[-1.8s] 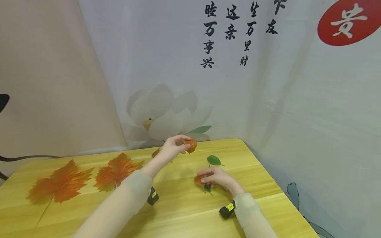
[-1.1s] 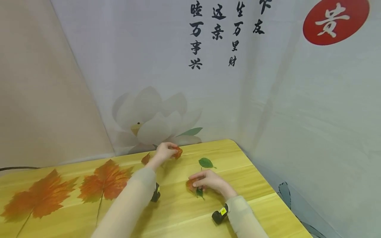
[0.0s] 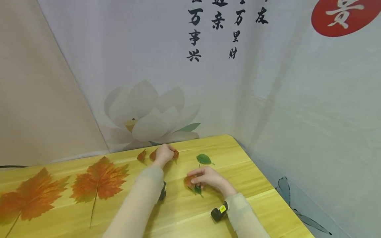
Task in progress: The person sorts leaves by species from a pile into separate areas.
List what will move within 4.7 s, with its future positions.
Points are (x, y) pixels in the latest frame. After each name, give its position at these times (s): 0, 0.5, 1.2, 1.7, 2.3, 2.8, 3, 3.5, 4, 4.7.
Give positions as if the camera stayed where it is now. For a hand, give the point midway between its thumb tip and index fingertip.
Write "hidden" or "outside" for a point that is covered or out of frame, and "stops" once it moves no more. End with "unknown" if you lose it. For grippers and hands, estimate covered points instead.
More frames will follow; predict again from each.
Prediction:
small orange leaf: (175, 154) (176, 154) (171, 154) (168, 155) stops
small orange leaf: (189, 181) (189, 182) (190, 182) (189, 181) (187, 168) (187, 155) (187, 154) (183, 150) (177, 153) (177, 151)
right hand: (185, 178) (185, 178) (185, 178) (185, 177) (184, 163) (184, 152) (183, 150) (180, 147) (176, 149) (174, 151)

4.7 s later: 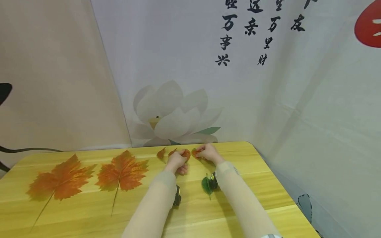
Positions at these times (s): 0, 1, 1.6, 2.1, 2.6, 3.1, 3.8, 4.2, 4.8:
oval green leaf: (216, 180) (216, 180) (216, 180) (216, 180) (216, 180) (219, 180) (221, 173) (226, 173) (225, 178)
left hand: (182, 153) (181, 151) (184, 146) (197, 170) (205, 181) (208, 184) (208, 184) (205, 176) (201, 176)
right hand: (193, 153) (194, 149) (204, 147) (214, 164) (214, 175) (212, 180) (217, 173) (221, 164) (221, 175)

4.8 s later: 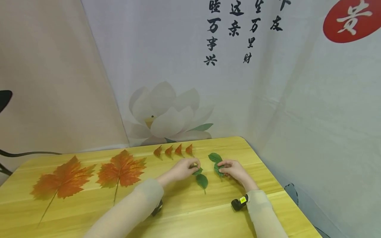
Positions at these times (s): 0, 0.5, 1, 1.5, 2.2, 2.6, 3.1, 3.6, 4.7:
oval green leaf: (198, 171) (197, 172) (192, 171) (191, 171) (173, 173) (149, 180) (135, 199) (139, 203) (142, 201)
left hand: (196, 169) (194, 171) (190, 171) (190, 171) (172, 171) (148, 179) (135, 197) (138, 203) (142, 200)

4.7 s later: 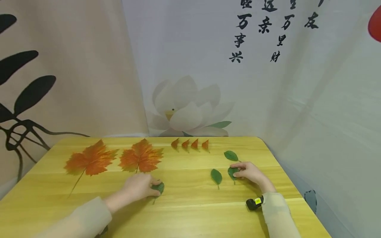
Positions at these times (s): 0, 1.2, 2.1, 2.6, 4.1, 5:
oval green leaf: (233, 173) (223, 167) (189, 180) (178, 187) (174, 191) (174, 191)
left hand: (158, 188) (158, 188) (160, 187) (158, 186) (198, 171) (214, 169)
right hand: (228, 170) (218, 165) (184, 178) (172, 184) (211, 158) (232, 149)

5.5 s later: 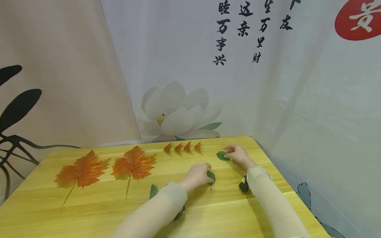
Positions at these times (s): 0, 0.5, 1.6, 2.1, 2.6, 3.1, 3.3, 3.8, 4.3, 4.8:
oval green leaf: (211, 177) (211, 178) (206, 165) (194, 174) (185, 192) stops
oval green leaf: (223, 156) (224, 157) (224, 157) (224, 158) (224, 158) (223, 157) (222, 156) (216, 157) (209, 164) (205, 177)
left hand: (208, 174) (209, 175) (206, 163) (194, 173) (185, 190) stops
right hand: (221, 152) (221, 153) (220, 156) (220, 156) (220, 155) (219, 155) (219, 154) (213, 156) (206, 163) (202, 175)

